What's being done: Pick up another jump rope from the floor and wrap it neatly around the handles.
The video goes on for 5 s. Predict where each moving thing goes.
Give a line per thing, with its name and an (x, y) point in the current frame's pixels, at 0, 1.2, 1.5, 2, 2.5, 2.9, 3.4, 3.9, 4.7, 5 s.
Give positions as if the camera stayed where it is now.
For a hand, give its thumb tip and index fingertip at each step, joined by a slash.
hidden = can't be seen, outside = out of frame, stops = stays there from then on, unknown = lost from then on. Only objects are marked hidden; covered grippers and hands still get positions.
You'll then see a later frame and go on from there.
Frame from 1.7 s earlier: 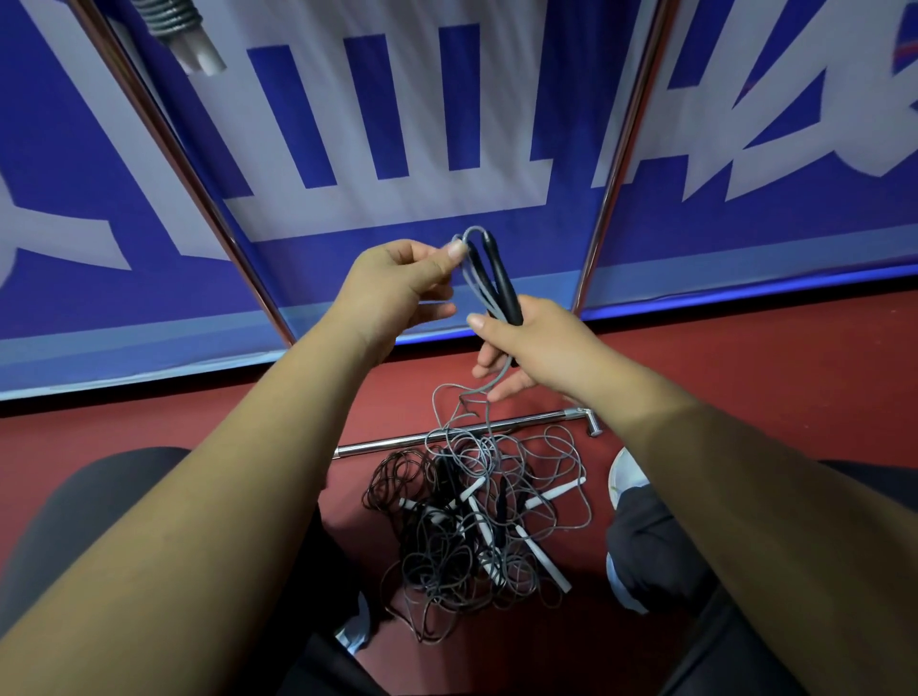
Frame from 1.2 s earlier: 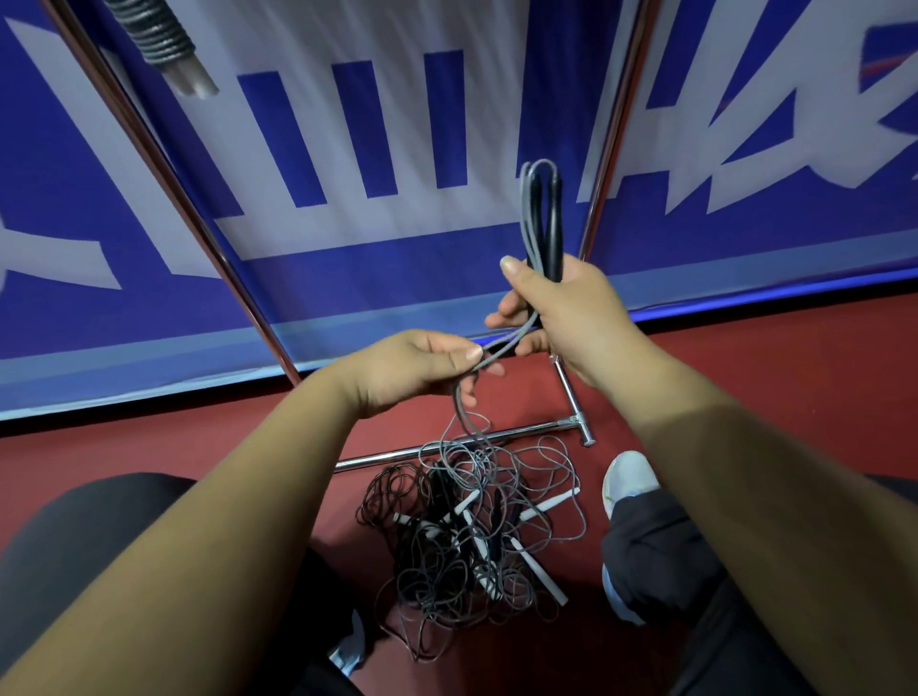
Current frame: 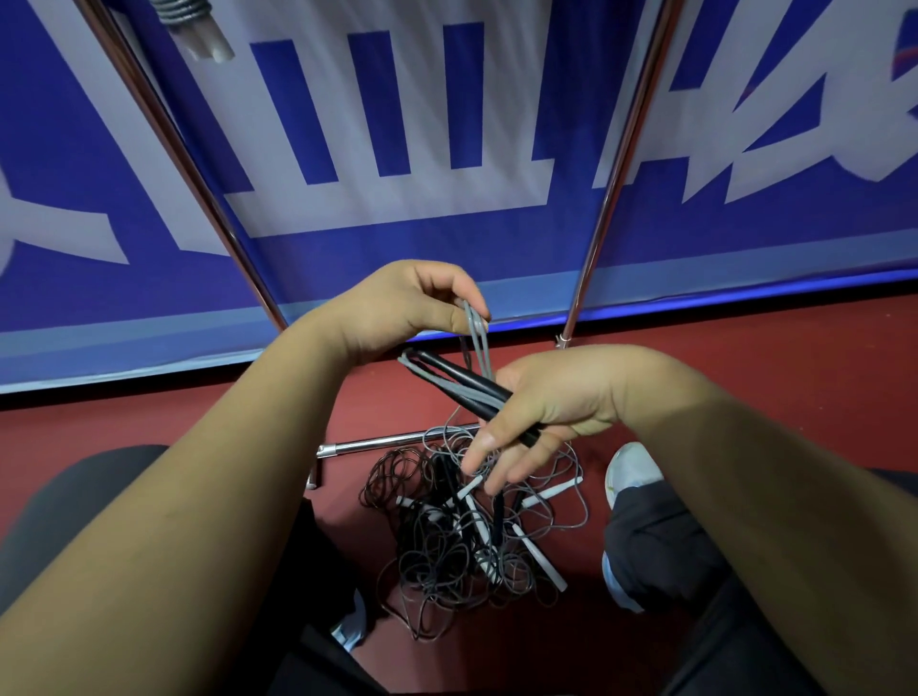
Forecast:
gray jump rope with black handles: (473, 392) (541, 261) (528, 269) (474, 305) (469, 290) (518, 260) (487, 290) (460, 386) (511, 296) (521, 290)
left hand: (472, 330)/(478, 316) (465, 277)/(467, 291) (459, 322)/(456, 313) (471, 233)/(472, 259) (440, 213)/(451, 252) (476, 317)/(496, 338) (466, 356)/(461, 365) (474, 319)/(478, 304) (464, 336)/(463, 340) (473, 306)/(470, 323)
right hand: (484, 449)/(473, 446) (533, 243)/(520, 268) (518, 274)/(507, 277) (459, 326)/(465, 326) (460, 319)/(472, 311) (503, 278)/(513, 281) (486, 310)/(485, 313) (476, 418)/(472, 403) (493, 312)/(504, 314) (514, 265)/(513, 309)

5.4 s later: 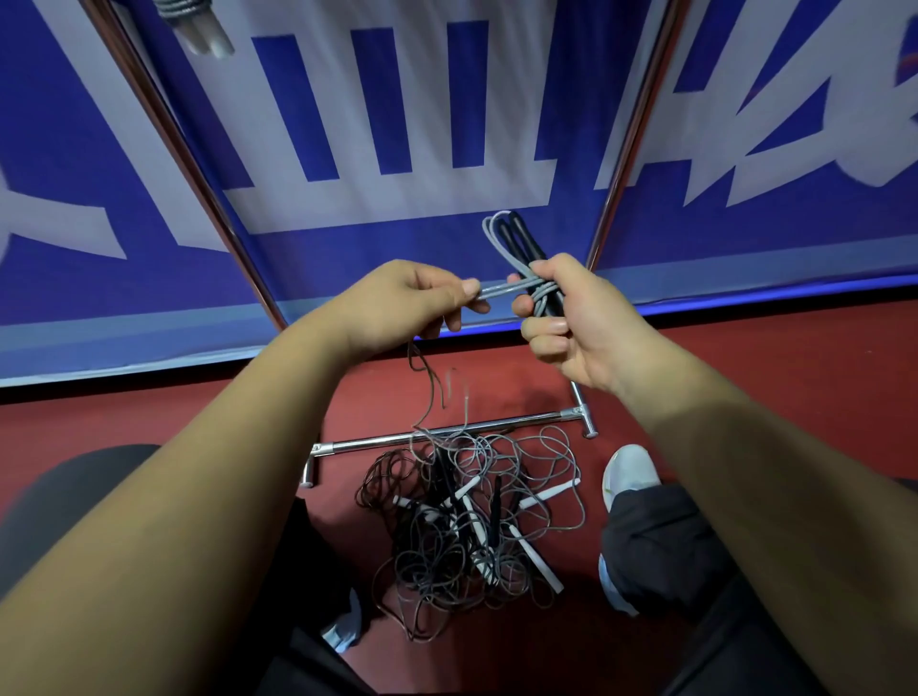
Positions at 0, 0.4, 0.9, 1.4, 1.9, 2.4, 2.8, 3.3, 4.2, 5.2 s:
gray jump rope with black handles: (535, 276) (489, 311) (490, 306) (487, 302) (549, 269) (553, 270) (557, 265) (495, 300) (513, 312) (540, 274)
left hand: (478, 278)/(481, 309) (463, 230)/(478, 249) (463, 238)/(467, 266) (462, 231)/(471, 254) (470, 332)/(470, 355) (468, 310)/(441, 303) (459, 265)/(464, 305) (451, 306)/(461, 313) (467, 315)/(477, 307) (474, 318)/(483, 329)
right hand: (531, 271)/(518, 283) (481, 318)/(478, 327) (491, 322)/(481, 313) (487, 308)/(466, 322) (540, 269)/(529, 281) (537, 266)/(533, 282) (540, 264)/(535, 275) (492, 315)/(498, 335) (500, 329)/(506, 332) (539, 265)/(546, 294)

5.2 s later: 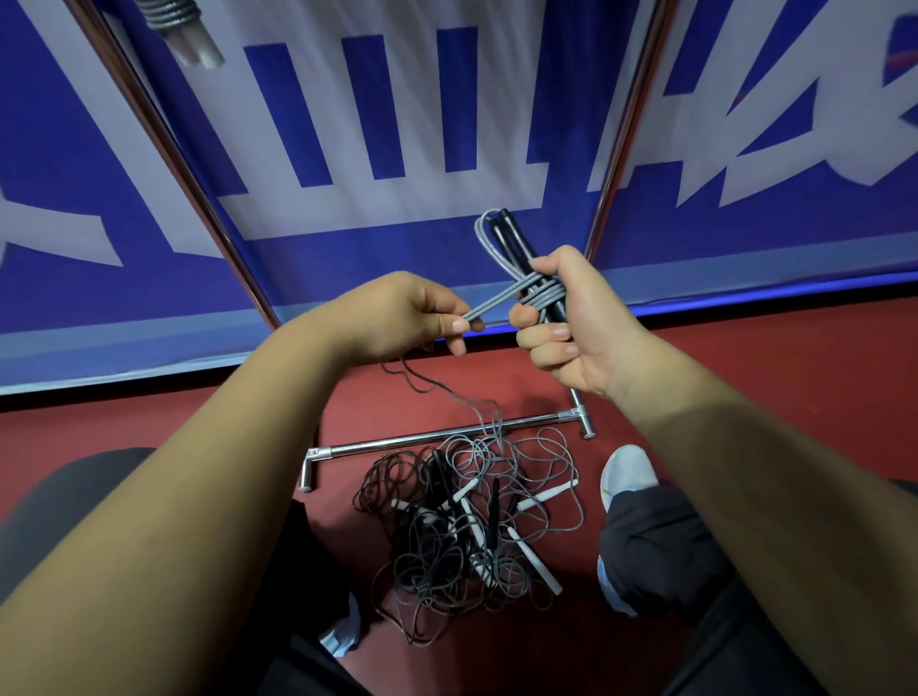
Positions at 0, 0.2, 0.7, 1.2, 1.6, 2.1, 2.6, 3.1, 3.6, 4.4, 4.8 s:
gray jump rope with black handles: (531, 277) (523, 284) (514, 291) (475, 362) (478, 377) (498, 316) (525, 298) (518, 293) (478, 369) (504, 329) (508, 325)
left hand: (466, 321)/(475, 331) (453, 337)/(448, 356) (451, 334)/(449, 352) (447, 308)/(459, 301) (461, 320)/(468, 308) (456, 348)/(442, 342) (466, 293)/(478, 321) (471, 343)/(465, 351) (447, 321)/(462, 315) (456, 309)/(482, 292) (467, 339)/(450, 330)
right hand: (529, 267)/(537, 296) (527, 282)/(527, 299) (510, 298)/(514, 308) (486, 371)/(466, 390) (474, 382)/(471, 394) (485, 292)/(491, 328) (522, 275)/(512, 313) (510, 289)/(521, 310) (478, 365)/(461, 408) (487, 310)/(483, 336) (497, 287)/(492, 336)

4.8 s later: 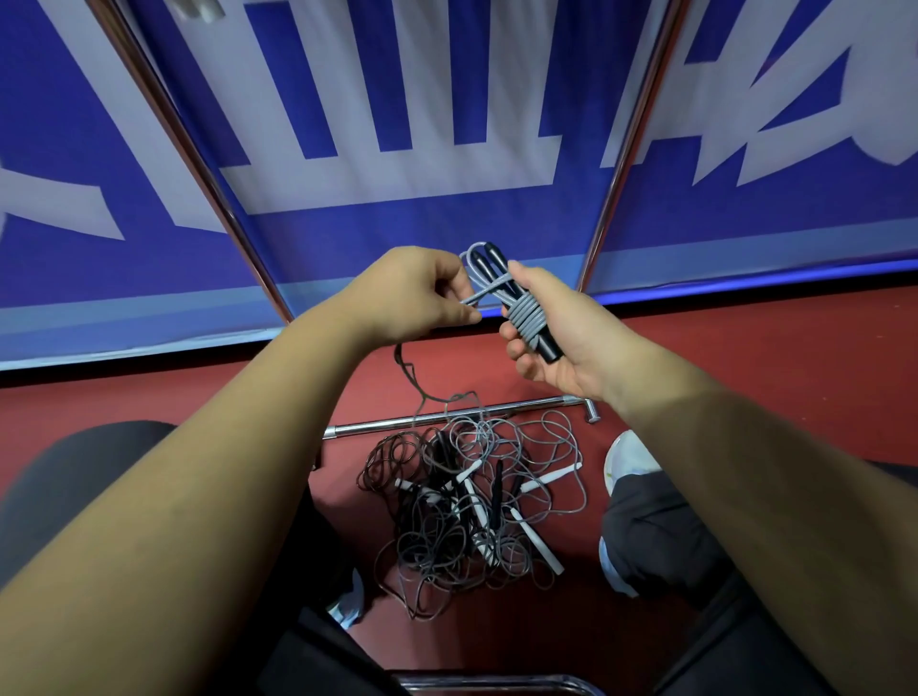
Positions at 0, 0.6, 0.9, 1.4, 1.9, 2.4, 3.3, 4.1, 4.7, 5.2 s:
gray jump rope with black handles: (518, 303) (531, 291) (514, 296) (486, 376) (497, 330) (516, 308) (525, 296) (489, 368) (516, 332) (529, 311)
left hand: (475, 316)/(458, 307) (473, 327)/(466, 324) (470, 336)/(458, 344) (470, 322)/(478, 309) (464, 294)/(476, 282) (472, 318)/(455, 332) (470, 328)/(471, 318) (451, 316)/(464, 309) (470, 313)/(483, 300) (477, 307)/(460, 324)
right hand: (507, 263)/(501, 314) (523, 269)/(511, 297) (501, 277)/(506, 305) (471, 367)/(477, 399) (492, 291)/(481, 340) (511, 260)/(498, 314) (509, 264)/(503, 309) (468, 348)/(439, 381) (509, 293)/(494, 338) (518, 276)/(497, 311)

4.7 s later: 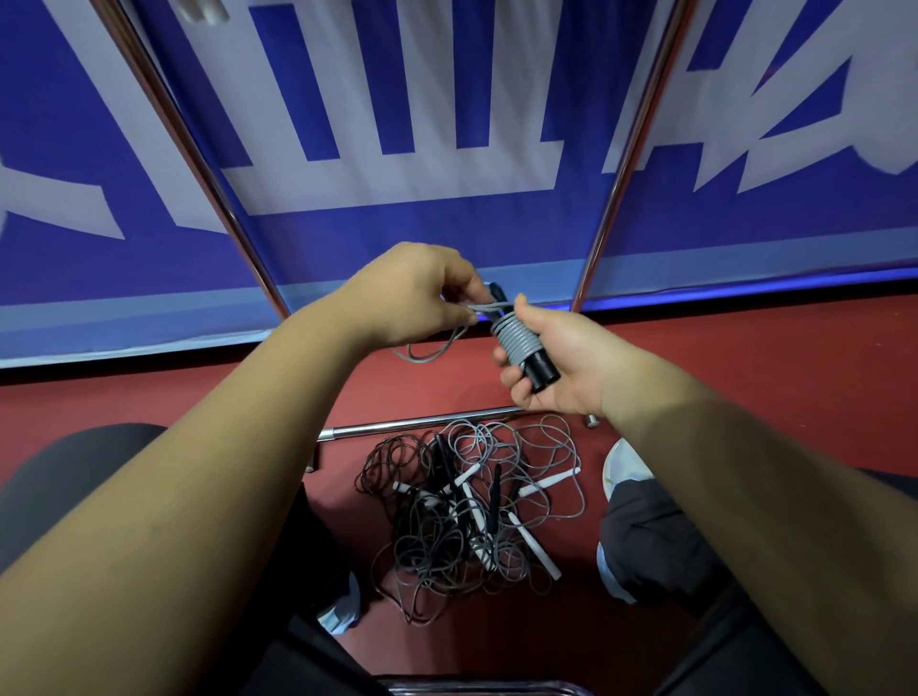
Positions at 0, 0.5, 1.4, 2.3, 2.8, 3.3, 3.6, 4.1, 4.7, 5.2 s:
gray jump rope with black handles: (516, 337) (529, 316) (542, 292) (500, 354) (487, 369) (510, 339) (508, 338) (563, 308) (534, 325) (535, 327)
left hand: (471, 317)/(483, 305) (478, 312)/(460, 328) (468, 305)/(478, 311) (448, 332)/(469, 330) (466, 306)/(482, 296) (461, 331)/(454, 306) (468, 343)/(448, 343) (448, 401)/(386, 372) (475, 330)/(483, 299) (472, 349)/(458, 338)
right hand: (510, 298)/(494, 343) (519, 281)/(497, 315) (534, 243)/(514, 295) (476, 328)/(433, 368) (468, 321)/(446, 370) (503, 290)/(486, 335) (501, 280)/(482, 333) (563, 260)/(542, 297) (518, 277)/(517, 315) (514, 281)/(513, 319)

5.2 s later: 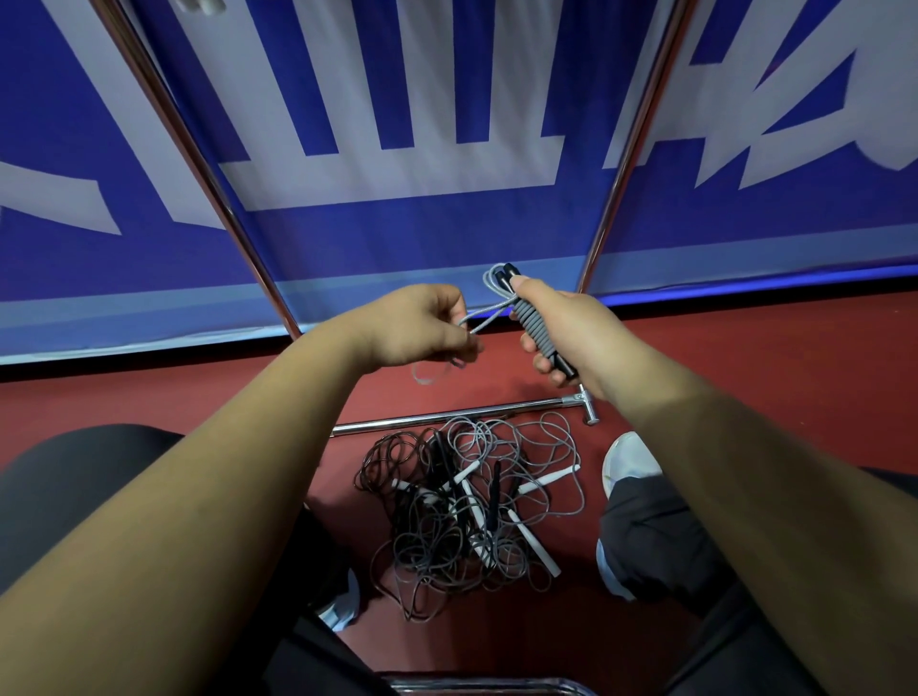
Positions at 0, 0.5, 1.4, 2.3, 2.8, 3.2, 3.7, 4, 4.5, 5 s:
gray jump rope with black handles: (535, 323) (537, 320) (510, 362) (514, 352) (528, 336) (526, 342) (537, 326) (527, 329) (509, 385) (504, 382)
left hand: (472, 345)/(457, 334) (480, 287)/(471, 320) (455, 348)/(467, 342) (454, 330)/(463, 309) (463, 277)/(478, 301) (460, 318)/(440, 330) (454, 325)/(458, 322) (462, 342)/(444, 341) (466, 331)/(477, 327) (453, 302)/(467, 293)
right hand: (515, 277)/(513, 315) (523, 278)/(506, 324) (482, 327)/(460, 391) (498, 300)/(480, 339) (508, 280)/(495, 317) (506, 295)/(486, 333) (516, 276)/(501, 318) (505, 280)/(491, 327) (465, 351)/(448, 413) (463, 345)/(449, 373)

